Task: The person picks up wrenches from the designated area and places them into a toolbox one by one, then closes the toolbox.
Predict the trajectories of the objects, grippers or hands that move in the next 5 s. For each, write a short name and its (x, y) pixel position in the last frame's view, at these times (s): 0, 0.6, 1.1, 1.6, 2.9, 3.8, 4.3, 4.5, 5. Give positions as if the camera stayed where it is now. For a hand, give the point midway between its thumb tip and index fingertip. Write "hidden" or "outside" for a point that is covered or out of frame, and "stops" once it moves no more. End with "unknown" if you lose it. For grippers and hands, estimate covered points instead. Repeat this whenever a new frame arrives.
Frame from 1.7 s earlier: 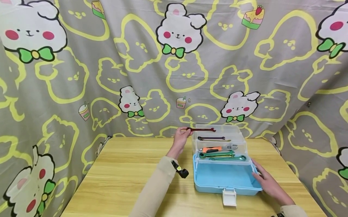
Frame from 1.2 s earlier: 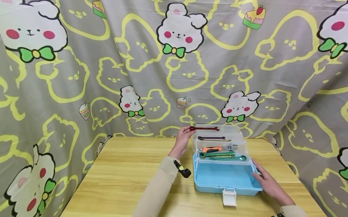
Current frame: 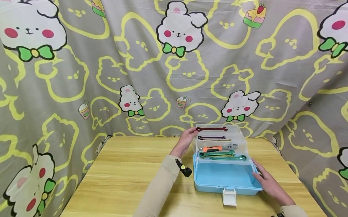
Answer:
left hand: (198, 130) (198, 131) (198, 132) (199, 132) (194, 136) (198, 141) (198, 144) (196, 145) (195, 147)

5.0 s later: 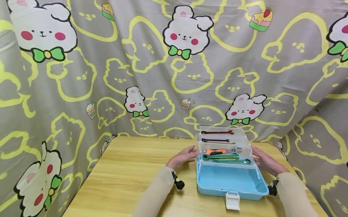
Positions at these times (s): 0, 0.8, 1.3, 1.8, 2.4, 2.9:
right hand: (251, 146) (248, 153) (248, 151) stops

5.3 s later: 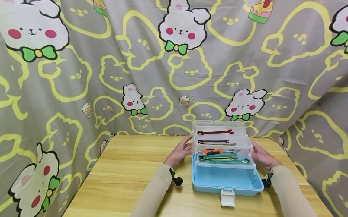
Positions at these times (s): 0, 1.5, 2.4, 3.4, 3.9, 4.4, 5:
left hand: (194, 144) (192, 133) (193, 134) (195, 135) (195, 139) (196, 145) (198, 152)
right hand: (246, 145) (254, 135) (254, 133) unknown

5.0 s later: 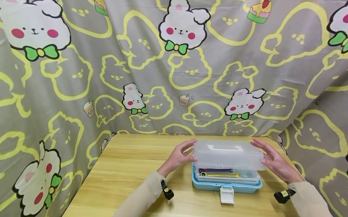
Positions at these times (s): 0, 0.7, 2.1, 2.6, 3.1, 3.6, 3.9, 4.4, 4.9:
blue toolbox with clear lid: (227, 166) (226, 167) (226, 169) (222, 161) (219, 155) stops
left hand: (198, 150) (198, 159) (199, 167) (195, 159) (194, 153) (195, 153) (198, 155) unknown
right hand: (259, 150) (257, 158) (257, 165) (251, 158) (246, 153) (248, 155) (251, 163) (230, 179) (225, 180)

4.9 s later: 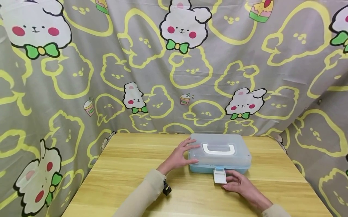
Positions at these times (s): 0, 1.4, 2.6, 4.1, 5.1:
right hand: (226, 180) (226, 174) (224, 168) (223, 172) (224, 172)

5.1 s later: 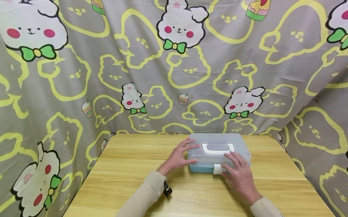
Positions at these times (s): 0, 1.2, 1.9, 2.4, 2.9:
right hand: (223, 171) (222, 170) (225, 170) (223, 165) (223, 162)

